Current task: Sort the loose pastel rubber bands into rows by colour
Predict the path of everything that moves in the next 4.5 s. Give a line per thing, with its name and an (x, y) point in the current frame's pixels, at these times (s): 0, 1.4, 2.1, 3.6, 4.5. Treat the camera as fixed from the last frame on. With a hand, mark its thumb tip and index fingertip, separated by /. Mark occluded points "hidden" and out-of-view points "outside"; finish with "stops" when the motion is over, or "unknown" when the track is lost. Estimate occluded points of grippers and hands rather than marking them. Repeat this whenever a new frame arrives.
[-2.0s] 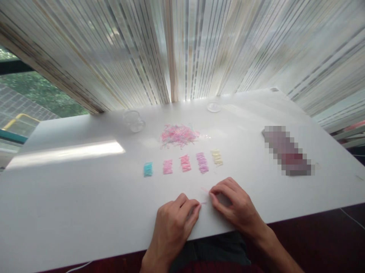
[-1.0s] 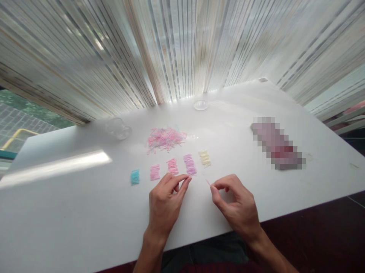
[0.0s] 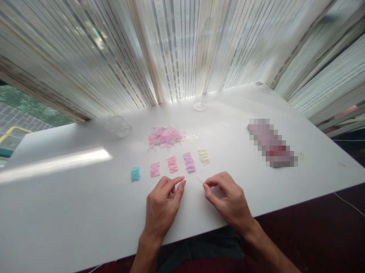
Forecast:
pink rubber band: (200, 181) (173, 174) hidden hidden hidden
left hand: (182, 183)/(184, 178) (167, 194)/(172, 191) (167, 192)/(171, 188) (162, 139)/(165, 132) (172, 132)/(175, 133)
right hand: (207, 184)/(206, 187) (177, 179)/(177, 184) (208, 169)/(203, 169) (200, 137)/(197, 142) (201, 137)/(199, 142)

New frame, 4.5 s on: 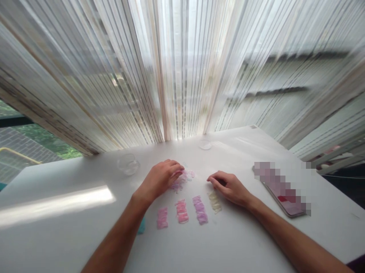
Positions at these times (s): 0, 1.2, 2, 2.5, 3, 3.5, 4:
small bunch of pastel rubber bands: hidden hidden hidden hidden hidden (167, 171) (172, 214)
left hand: (182, 173)/(184, 173) (177, 174)/(179, 173) (173, 172)/(175, 170) (173, 171)/(176, 172) (172, 169)/(172, 168) (170, 169)/(172, 169) (174, 215)/(177, 210)
right hand: (210, 179)/(207, 183) (191, 173)/(185, 173) (201, 176)/(197, 177) (236, 213)/(230, 208) (234, 222)/(227, 218) (233, 222)/(226, 220) (230, 222)/(225, 219)

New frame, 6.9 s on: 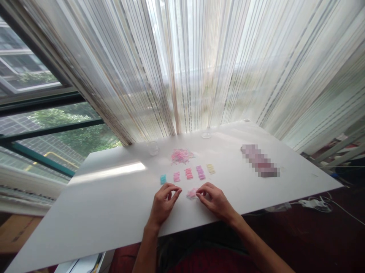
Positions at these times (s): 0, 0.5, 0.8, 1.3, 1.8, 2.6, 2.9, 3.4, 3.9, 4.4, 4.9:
turquoise rubber band: (182, 190) (163, 184) (163, 184) (164, 185) hidden hidden hidden hidden hidden hidden hidden
purple rubber band: hidden hidden hidden hidden hidden hidden hidden hidden hidden (199, 188) (203, 179)
left hand: (180, 191)/(180, 191) (161, 185)/(161, 185) (160, 185)/(161, 184) (161, 186)/(161, 184) (162, 187)/(163, 186) (191, 194)/(192, 189) (191, 196)/(192, 192) (192, 198)/(194, 195) stops
right hand: (198, 193)/(196, 195) (199, 192)/(197, 196) (198, 193)/(197, 197) (198, 193)/(197, 196) (198, 192)/(197, 196) (205, 196)/(201, 193) (205, 195)/(204, 197) (199, 196)/(196, 197) (197, 198)/(195, 195) (203, 188)/(201, 189) (208, 182)/(206, 181)

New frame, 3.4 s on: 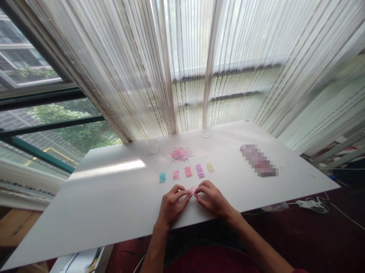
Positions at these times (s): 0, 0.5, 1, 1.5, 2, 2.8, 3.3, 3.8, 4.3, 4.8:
purple rubber band: hidden hidden (198, 186) (202, 178) (201, 178) hidden hidden hidden hidden hidden
right hand: (197, 194)/(194, 195) (196, 196)/(193, 193) (202, 186)/(199, 187) (206, 181)/(204, 180) (205, 181)/(201, 180) (210, 167)/(205, 166) (211, 158)/(206, 162) stops

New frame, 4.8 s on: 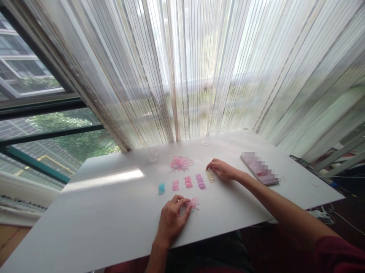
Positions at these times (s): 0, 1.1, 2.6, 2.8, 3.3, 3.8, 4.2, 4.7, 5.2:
pale yellow rubber band: hidden hidden hidden hidden hidden hidden hidden (205, 194) (214, 183)
right hand: (213, 168)/(206, 170) (200, 210)/(198, 207) (196, 205)/(194, 205) (197, 205)/(194, 205) (197, 205)/(195, 204) (197, 204)/(194, 199) (196, 206)/(196, 206) (209, 196)/(207, 197) (218, 184)/(216, 183)

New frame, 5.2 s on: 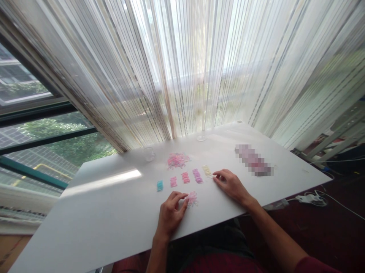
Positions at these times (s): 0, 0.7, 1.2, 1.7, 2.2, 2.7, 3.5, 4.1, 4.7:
right hand: (215, 178)/(213, 177) (215, 180)/(210, 180) (214, 180)/(208, 178) (215, 180)/(209, 177) (196, 198)/(193, 198) (195, 198)/(192, 195) (195, 198)/(193, 199) stops

